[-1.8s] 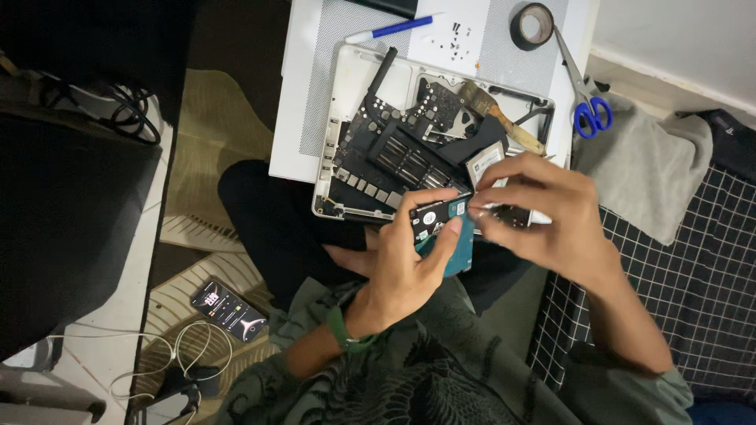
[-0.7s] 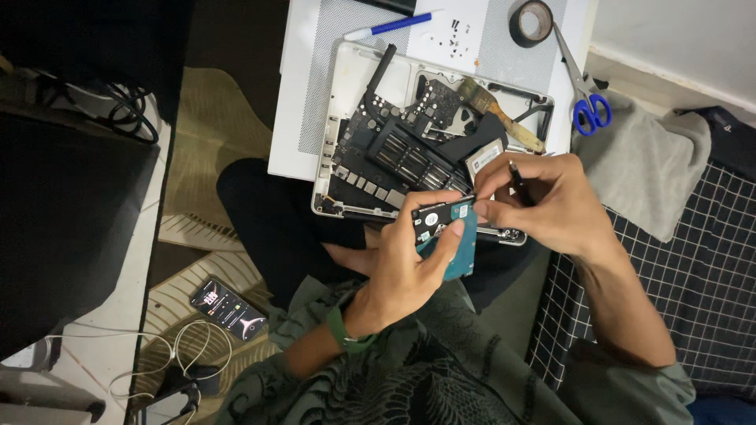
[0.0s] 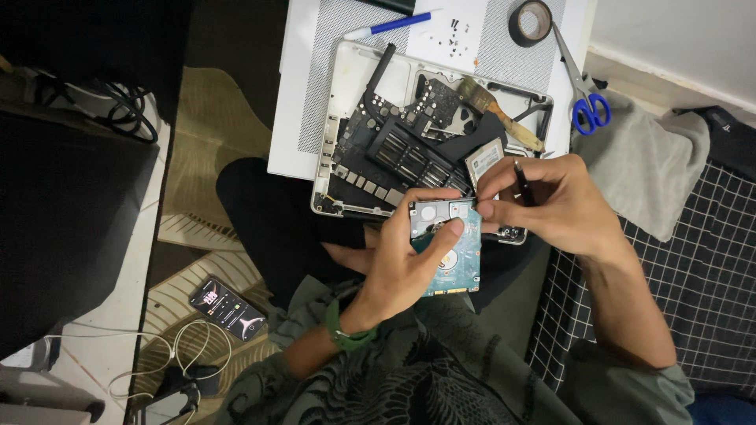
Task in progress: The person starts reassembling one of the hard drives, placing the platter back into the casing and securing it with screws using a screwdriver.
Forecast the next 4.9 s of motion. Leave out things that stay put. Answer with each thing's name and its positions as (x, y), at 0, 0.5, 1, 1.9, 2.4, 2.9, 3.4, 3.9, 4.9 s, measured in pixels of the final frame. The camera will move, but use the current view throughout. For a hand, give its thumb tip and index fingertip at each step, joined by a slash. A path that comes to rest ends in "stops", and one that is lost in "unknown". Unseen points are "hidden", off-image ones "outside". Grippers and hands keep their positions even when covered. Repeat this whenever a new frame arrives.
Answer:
black precision screwdriver: (524, 189) (594, 224) (570, 248) (630, 265) (602, 250) (597, 249) (567, 244) (534, 239) (530, 232)
left hand: (459, 224)/(458, 197) (456, 219)/(461, 194) (469, 223)/(469, 203) (469, 228)/(469, 208) (470, 229)/(471, 205) (471, 230)/(468, 206) (464, 226)/(462, 198) (457, 230)/(452, 197) (452, 226)/(451, 197)
right hand: (479, 211)/(482, 206) (574, 240)/(574, 204) (581, 256)/(585, 240) (664, 268)/outside (613, 263)/(714, 269) (603, 262)/(703, 264) (554, 254)/(619, 266) (539, 247)/(556, 247) (544, 256)/(556, 245)

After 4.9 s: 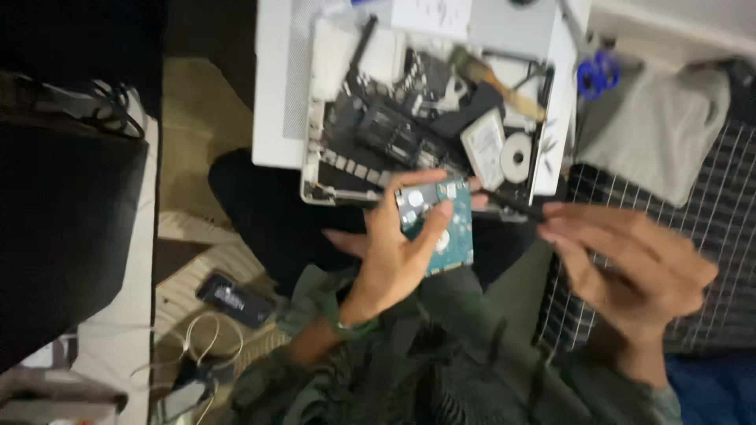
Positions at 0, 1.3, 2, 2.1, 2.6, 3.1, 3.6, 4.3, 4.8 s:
hard drive with teal circuit board: (437, 227) (413, 276) (389, 313) (387, 319) (397, 337) (390, 342) (377, 305) (455, 164) (469, 131)
black precision screwdriver: (526, 210) (488, 317) hidden hidden hidden hidden hidden hidden hidden
left hand: (442, 209)/(440, 177) (420, 262)/(416, 247) (396, 302)/(396, 284) (396, 309)/(396, 291) (406, 326)/(407, 309) (396, 328)/(398, 308) (381, 286)/(382, 264) (468, 145)/(479, 110) (475, 111)/(475, 80)
right hand: (541, 235)/(554, 223) (437, 302)/(426, 275) (437, 328)/(440, 338) (444, 351)/(439, 325) (598, 387)/(594, 378) (576, 344)/(574, 335) (574, 264)/(575, 256) (545, 195)/(539, 179) (511, 183)/(505, 176)

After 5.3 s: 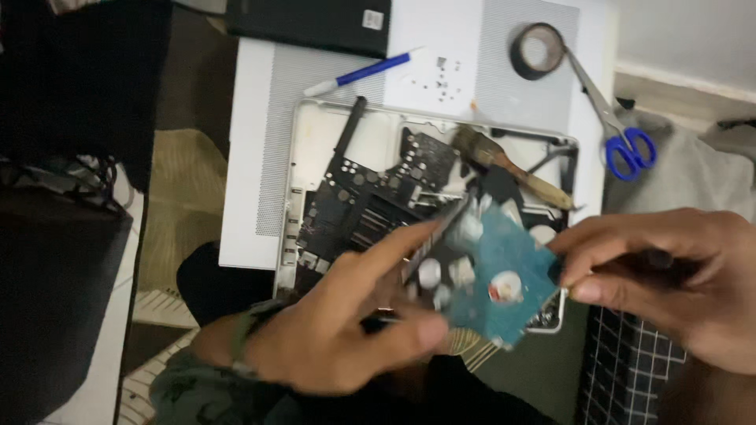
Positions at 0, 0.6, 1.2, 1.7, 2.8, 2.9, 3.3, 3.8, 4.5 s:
hard drive with teal circuit board: (487, 274) (429, 202) (433, 262) (518, 355) (499, 295) (498, 290) (496, 312) (534, 352) (484, 307)
black precision screwdriver: hidden hidden hidden hidden (642, 326) (639, 322) (637, 345) (721, 400) (655, 340)
left hand: (440, 329)/(458, 220) (377, 209)/(395, 122) (419, 240)/(425, 193) (517, 342)/(495, 292) (505, 299)/(496, 245) (506, 296)/(495, 243) (502, 312)/(495, 259) (552, 348)/(536, 293) (490, 300)/(473, 264)
right hand: (575, 290)/(558, 277) (514, 227)/(509, 228) (517, 285)/(505, 276) (685, 386)/(660, 358) (543, 283)/(535, 270) (536, 274)/(531, 262) (534, 287)/(525, 286) (598, 342)/(592, 339) (554, 309)/(547, 297)

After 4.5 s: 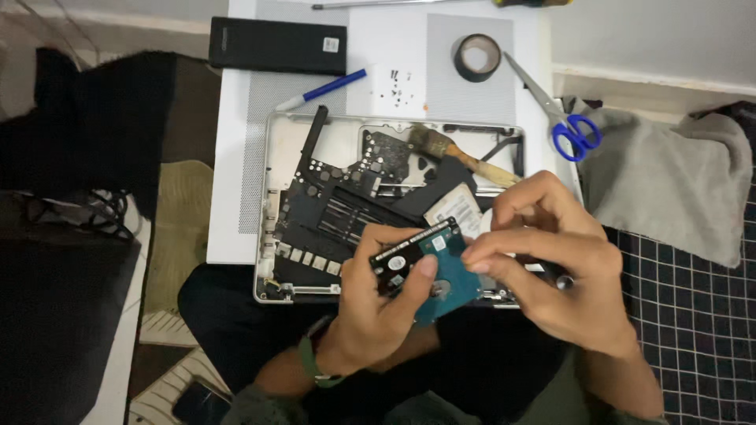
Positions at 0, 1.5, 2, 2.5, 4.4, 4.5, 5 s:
hard drive with teal circuit board: (428, 273) (420, 250) (416, 259) (419, 289) stops
black precision screwdriver: (555, 272) (499, 240) (508, 227) (504, 205) (614, 285) (605, 279) (593, 265)
left hand: (429, 263)/(418, 238) (426, 262)/(424, 229) (429, 264)/(423, 231) (415, 266)/(434, 244) (414, 268)/(433, 241) stops
right hand: (475, 259)/(466, 248) (449, 235)/(436, 228) (444, 257)/(434, 232) (449, 255)/(438, 247) (636, 354)/(623, 254) (622, 352)/(605, 257) (638, 302)/(617, 246)

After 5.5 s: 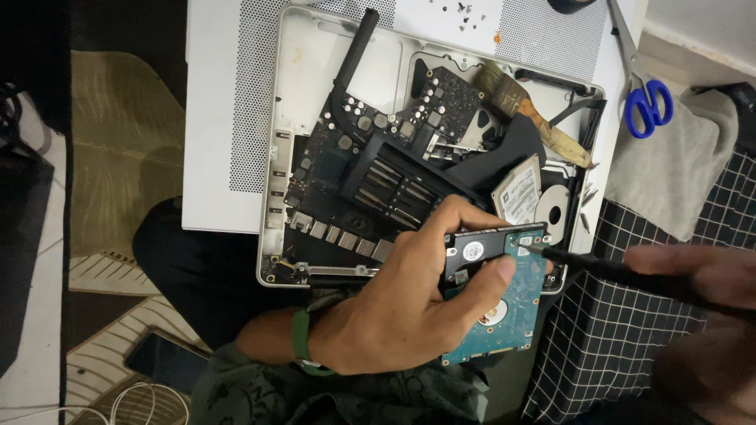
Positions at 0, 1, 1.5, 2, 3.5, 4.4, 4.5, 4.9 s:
hard drive with teal circuit board: (494, 293) (491, 261) (494, 260) (493, 262) (447, 249) (463, 243) stops
black precision screwdriver: (644, 280) (607, 280) (604, 290) (604, 290) (753, 315) (563, 266) (562, 264) (604, 251)
left hand: (507, 275)/(505, 228) (505, 266)/(501, 223) (507, 267)/(501, 229) (504, 270)/(505, 226) (451, 226)/(417, 199) (471, 222)/(430, 197) (471, 221)/(431, 199) (474, 223)/(441, 200)
right hand: (722, 276)/(653, 266) (659, 369)/(674, 325) (633, 388)/(643, 341) (608, 344)/(661, 315) (707, 301)/(668, 297) (563, 259)/(544, 240) (563, 258)/(538, 229) (562, 233)/(534, 237)

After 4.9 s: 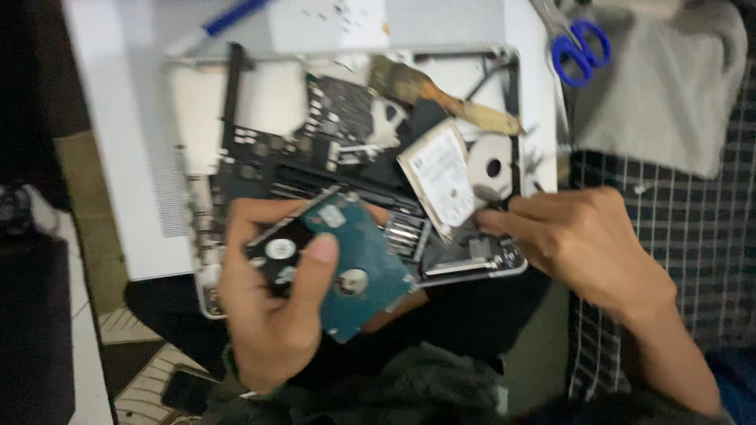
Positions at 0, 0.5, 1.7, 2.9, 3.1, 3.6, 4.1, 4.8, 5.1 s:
hard drive with teal circuit board: (333, 262) (328, 261) (384, 261) (367, 267) (349, 267) (351, 269) (362, 270) (354, 269) (355, 270)
black precision screwdriver: (558, 221) (627, 184) outside outside outside outside outside (410, 3) (407, 5)
left hand: (327, 238)/(308, 219) (322, 235)/(319, 211) (379, 241)/(380, 221) (351, 231)/(380, 209) (333, 238)/(362, 204) (337, 240)/(364, 213) (348, 243)/(371, 207) (344, 241)/(366, 213) (344, 239)/(367, 217)
right hand: (514, 210)/(485, 220) (505, 230)/(491, 217) outside outside outside outside outside (379, 33)/(377, 25) (382, 34)/(379, 25)

